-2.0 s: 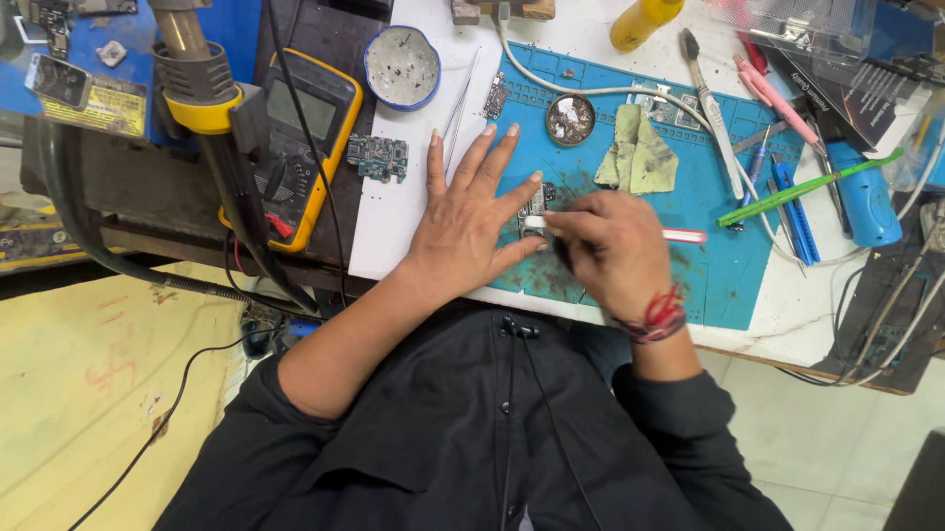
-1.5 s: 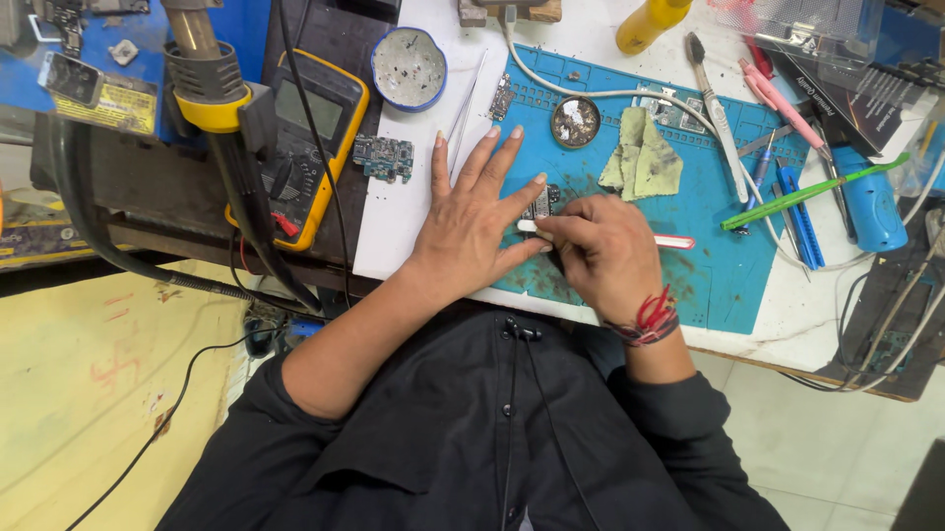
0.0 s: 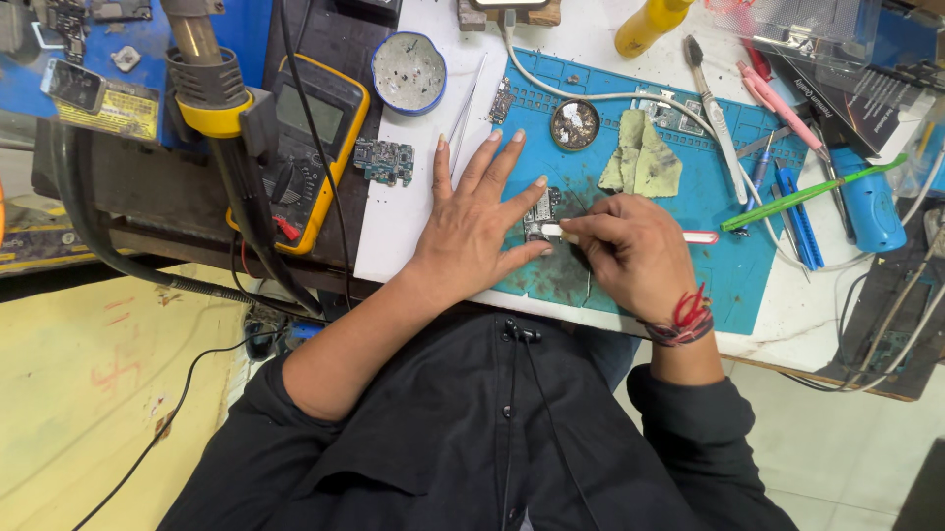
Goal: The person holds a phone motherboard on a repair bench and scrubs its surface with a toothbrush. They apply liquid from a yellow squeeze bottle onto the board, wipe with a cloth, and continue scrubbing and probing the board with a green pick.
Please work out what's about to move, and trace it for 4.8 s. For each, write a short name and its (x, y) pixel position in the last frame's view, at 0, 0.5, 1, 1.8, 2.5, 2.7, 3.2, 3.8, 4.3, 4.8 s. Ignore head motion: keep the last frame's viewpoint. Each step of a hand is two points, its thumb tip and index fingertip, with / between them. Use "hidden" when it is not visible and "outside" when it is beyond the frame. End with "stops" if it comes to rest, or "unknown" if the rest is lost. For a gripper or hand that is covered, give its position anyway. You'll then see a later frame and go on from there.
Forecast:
white and red toothbrush: (629, 233) (625, 234) (608, 231) (628, 260) (630, 265) (640, 281) (702, 234) stops
left hand: (546, 253)/(542, 185) (546, 253)/(543, 185) (542, 255)/(542, 184) (541, 244)/(544, 194) (540, 247)/(535, 203) (539, 245)/(531, 204) (537, 239)/(524, 197) (533, 236)/(524, 186) (538, 233)/(532, 178) (536, 238)/(555, 210)
right hand: (574, 236)/(564, 224) (566, 239)/(554, 227) (555, 236)/(543, 227) (581, 231)/(578, 219) (575, 230)/(573, 221) (574, 262)/(572, 252) (623, 196)/(641, 200) (708, 185)/(740, 147) outside outside

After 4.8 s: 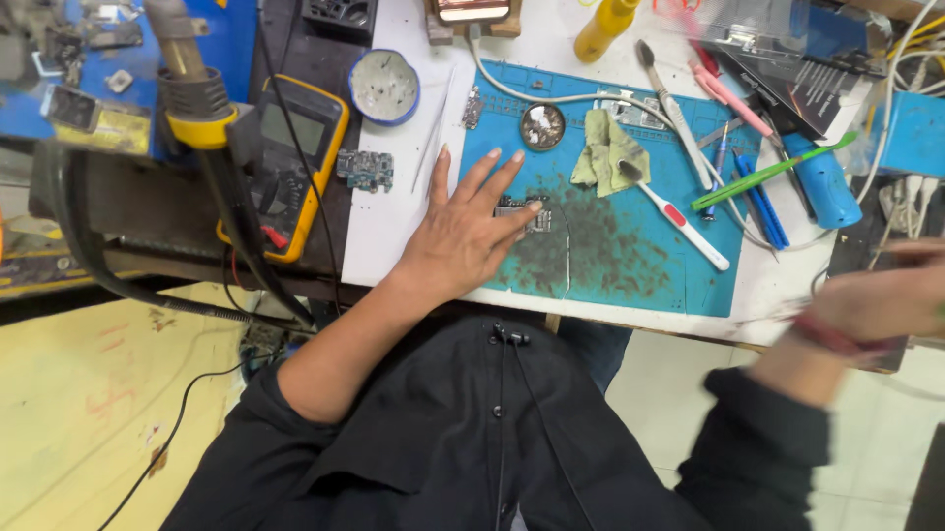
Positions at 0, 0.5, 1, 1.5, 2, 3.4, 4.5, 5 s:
left hand: (519, 239)/(535, 210) (514, 238)/(515, 196) (513, 237)/(513, 200) (514, 233)/(513, 194) (517, 236)/(519, 203) (511, 238)/(512, 205) stops
right hand: (941, 227)/outside (576, 251)/(582, 244) (567, 250)/(575, 249) (568, 242)/(576, 243) (573, 250)/(582, 250) (564, 253)/(571, 252) stops

